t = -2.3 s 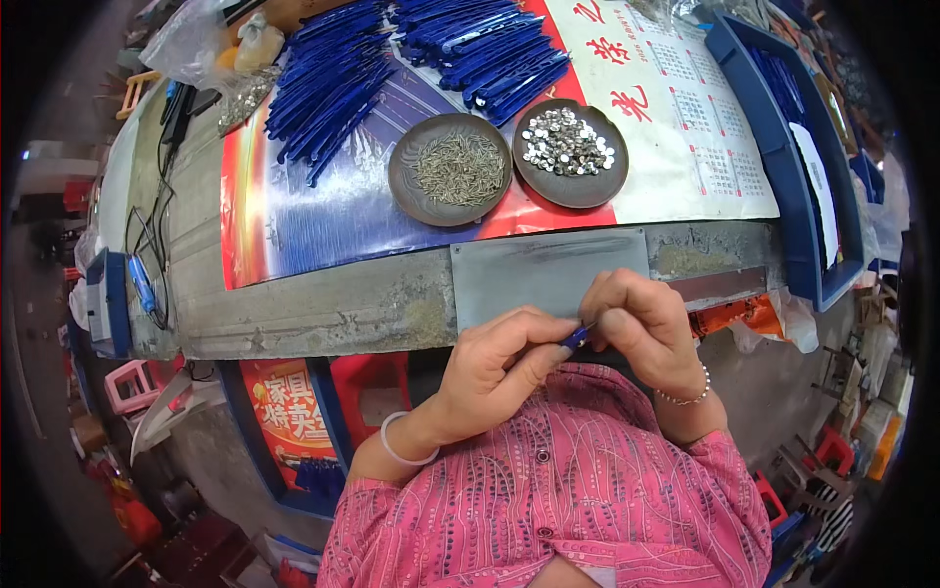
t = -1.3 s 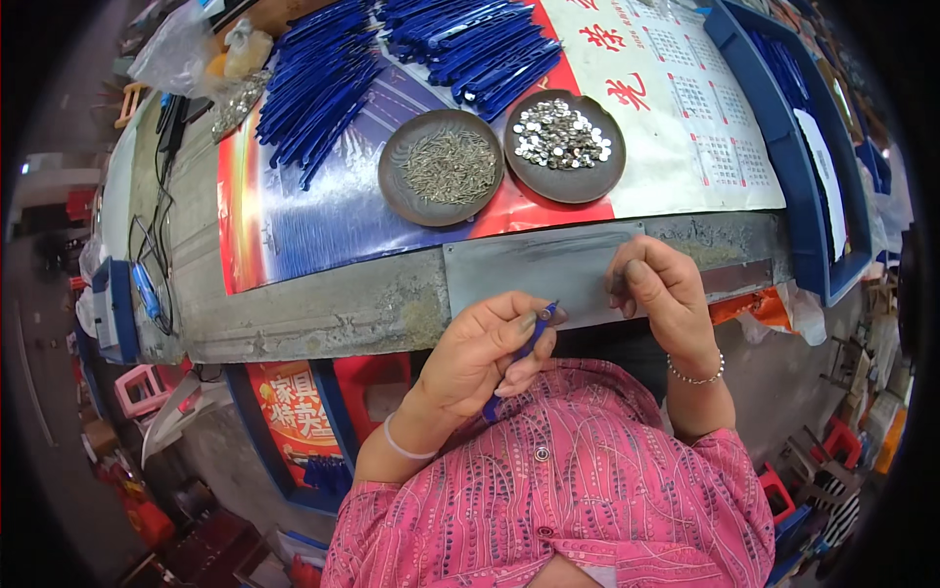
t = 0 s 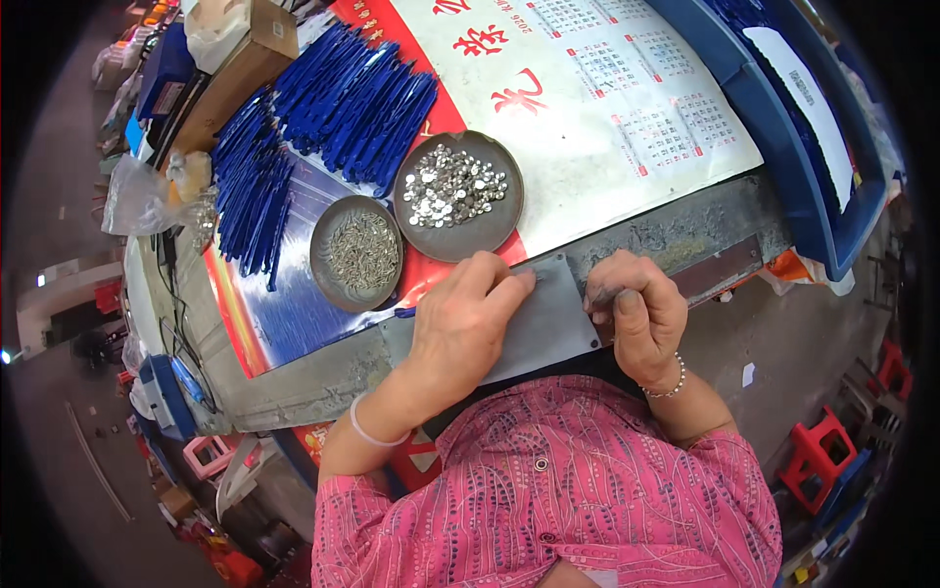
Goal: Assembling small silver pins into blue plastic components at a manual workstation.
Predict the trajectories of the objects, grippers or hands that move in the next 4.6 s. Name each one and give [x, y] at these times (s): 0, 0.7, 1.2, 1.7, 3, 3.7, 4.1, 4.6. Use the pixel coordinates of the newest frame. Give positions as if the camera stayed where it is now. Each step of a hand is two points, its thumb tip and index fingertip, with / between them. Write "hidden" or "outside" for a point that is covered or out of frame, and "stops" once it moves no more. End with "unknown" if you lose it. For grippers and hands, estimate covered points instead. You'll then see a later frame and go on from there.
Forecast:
blue plastic stick: [407, 312] [410, 320] [453, 357] [466, 379] [454, 380] [468, 380] [463, 400] [476, 396]
left hand: [508, 294]/[524, 278] [504, 310]/[528, 288] [445, 377]/[443, 338] [466, 405]/[449, 377] [465, 405]/[454, 384] [468, 406]/[453, 392] [460, 417]/[444, 409] [476, 417]/[463, 400]
right hand: [625, 291]/[602, 294] [611, 295]/[597, 299] [490, 374]/[493, 357] [450, 381]/[469, 375] [450, 378]/[449, 380] [470, 390]/[479, 380] [463, 401]/[466, 394] [468, 381]/[477, 377]

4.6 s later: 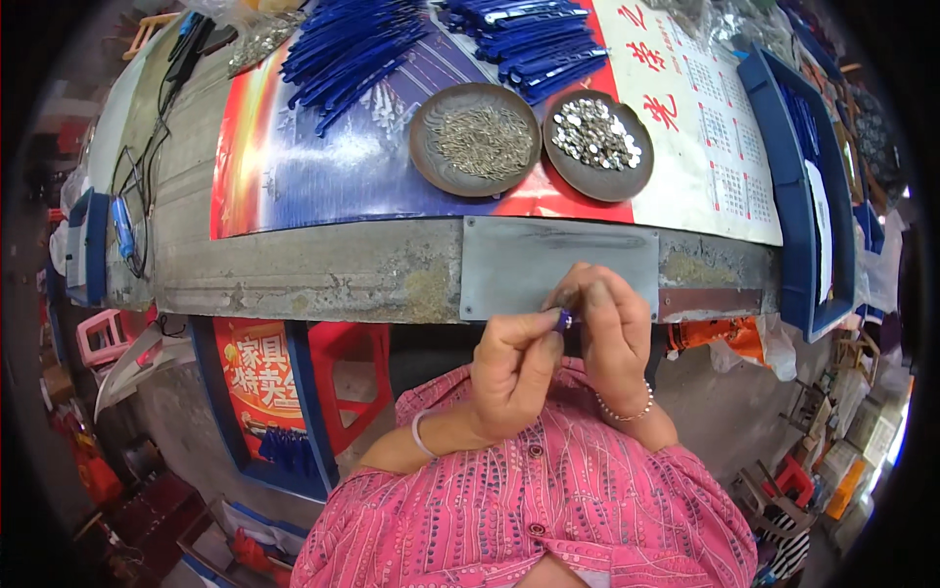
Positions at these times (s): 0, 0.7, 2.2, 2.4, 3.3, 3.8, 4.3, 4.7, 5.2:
blue plastic stick: [564, 319] [555, 324] [268, 443] [268, 442] hidden hidden hidden hidden hidden
blue plastic stick: [351, 100] [351, 100] hidden hidden [391, 67] [343, 112] [381, 282] [415, 283] [443, 295]
left hand: [548, 345]/[545, 321] [532, 352]/[536, 323] [287, 441]/[283, 439] [288, 439]/[286, 437] [388, 79]/[377, 72] [344, 134]/[337, 128] [381, 290]/[383, 267] [417, 291]/[419, 283] [446, 304]/[453, 289]
right hand: [571, 298]/[569, 300] [539, 326]/[556, 318] [445, 344]/[444, 325] [465, 348]/[464, 335] [581, 309]/[582, 305] [571, 301]/[576, 290] [481, 147]/[475, 128] [477, 141]/[473, 126] [466, 133]/[462, 117]

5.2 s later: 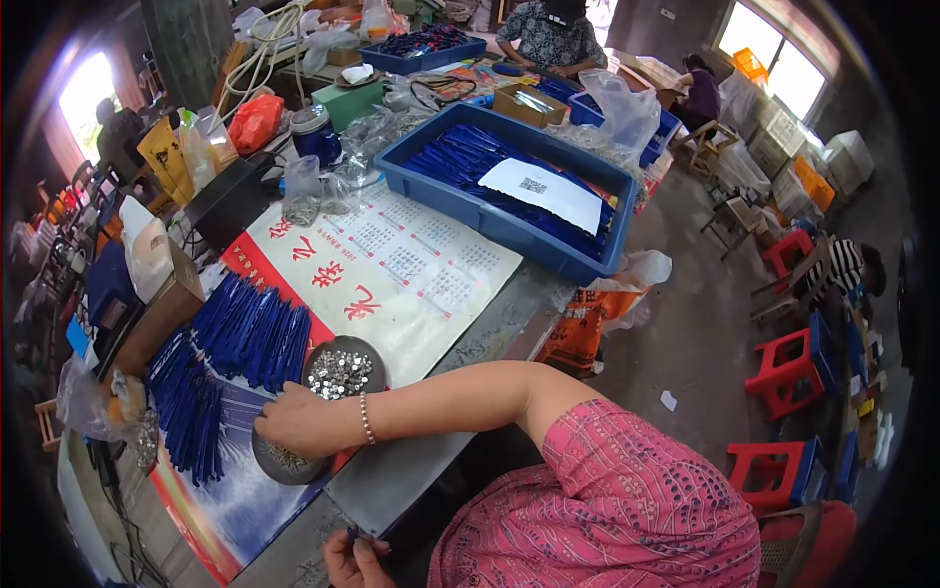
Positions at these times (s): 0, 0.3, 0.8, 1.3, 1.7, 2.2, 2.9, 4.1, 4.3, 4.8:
blue plastic stick: [352, 538] [360, 544] [378, 526] [377, 529] [395, 529] [393, 534] [388, 520] [374, 527] [375, 525] [372, 513]
small silver pin: hidden hidden hidden [342, 500] [379, 527] hidden hidden hidden hidden hidden
left hand: [359, 541]/[356, 530] [369, 545]/[362, 535] [382, 537]/[372, 526] [380, 536]/[366, 529] [392, 542]/[377, 534] [395, 545]/[376, 537] [395, 531]/[378, 522] [376, 535]/[368, 525] [379, 534]/[368, 522] [376, 523]/[367, 510]
right hand: [290, 440]/[281, 433] [281, 440]/[275, 432] [275, 427]/[281, 424] [328, 493]/[342, 491] [370, 527]/[385, 512] [386, 531]/[389, 512] [406, 526]/[396, 508] [381, 364]/[377, 359] [379, 379]/[381, 378] [393, 393]/[392, 386]

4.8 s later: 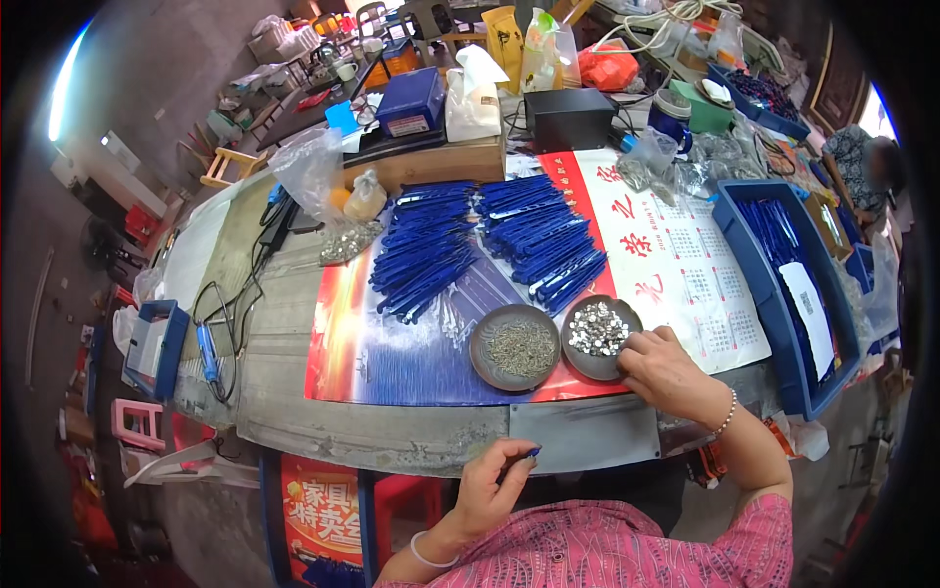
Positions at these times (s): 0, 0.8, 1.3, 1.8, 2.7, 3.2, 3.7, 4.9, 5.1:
blue plastic stick: [530, 453] [572, 442] [581, 460] [561, 451] [579, 452] [572, 461] [567, 461] [587, 457] [596, 434]
left hand: [525, 462]/[529, 447] [565, 460]/[572, 435] [569, 478]/[575, 457] [556, 469]/[558, 454] [571, 470]/[578, 454] [566, 482]/[566, 465] [561, 480]/[552, 469] [572, 469]/[579, 455] [590, 441]/[601, 426]
right hand: [628, 376]/[633, 371] [577, 460]/[584, 451] [581, 467]/[589, 452] [563, 460]/[573, 450] [565, 460]/[583, 456] [587, 450]/[628, 394] [573, 435]/[586, 446] [667, 411]/[657, 431] [689, 408]/[685, 420]

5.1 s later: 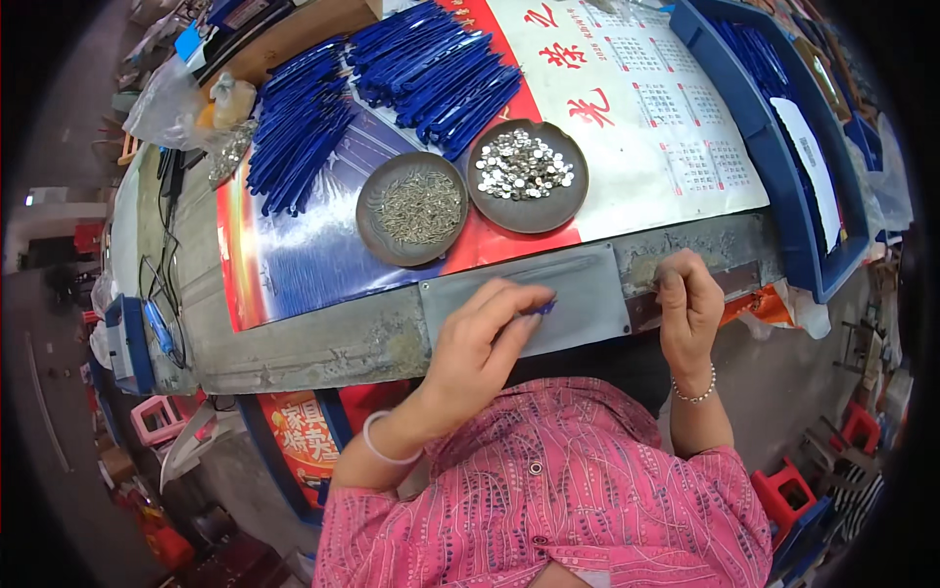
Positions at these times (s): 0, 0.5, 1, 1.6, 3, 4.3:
blue plastic stick: [535, 310] [457, 283] [425, 304] [524, 303] [530, 336] [526, 344]
left hand: [529, 320]/[541, 298] [542, 290]/[566, 268] [517, 292]/[536, 279] [514, 324]/[526, 293] [525, 364]/[520, 340] [514, 369]/[510, 346]
right hand: [665, 269]/[661, 285] [642, 280]/[653, 282] [634, 284]/[651, 285] [574, 317]/[584, 301] [526, 340]/[538, 344] [521, 339]/[532, 339]

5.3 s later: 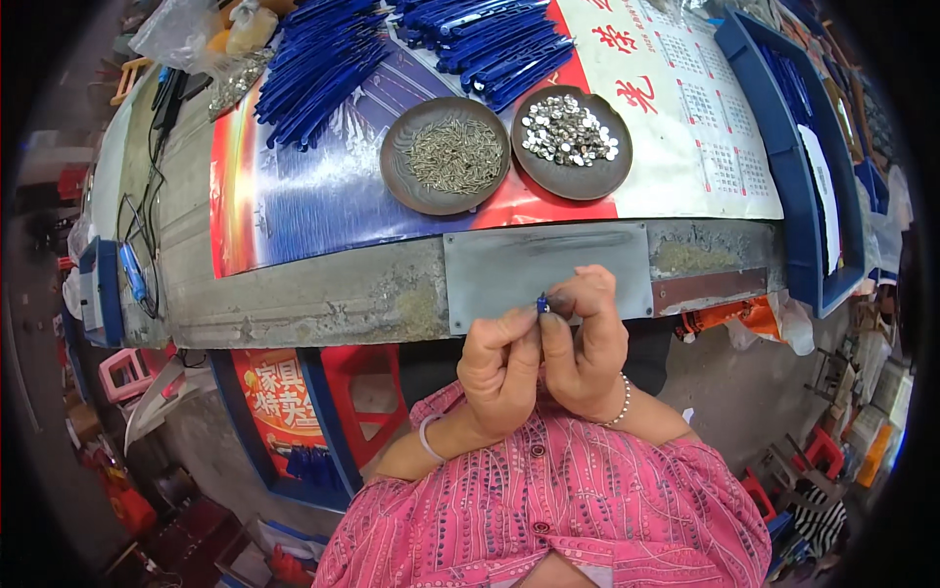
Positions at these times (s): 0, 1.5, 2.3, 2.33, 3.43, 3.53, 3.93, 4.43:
blue plastic stick: [542, 304] [535, 323] [543, 320] [538, 321] [297, 456] hidden hidden hidden
left hand: [530, 337]/[525, 319] [522, 351]/[516, 333] [523, 352]/[514, 317] [519, 355]/[510, 319] [317, 453]/[313, 448] [319, 463]/[314, 458] [281, 346]/[277, 331] [300, 187]/[303, 172]
right hand: [543, 313]/[556, 306] [529, 330]/[548, 319] [520, 332]/[539, 318] [517, 336]/[536, 323] [467, 378]/[461, 373] [453, 388]/[445, 379] [478, 350]/[480, 340] [628, 265]/[621, 266]

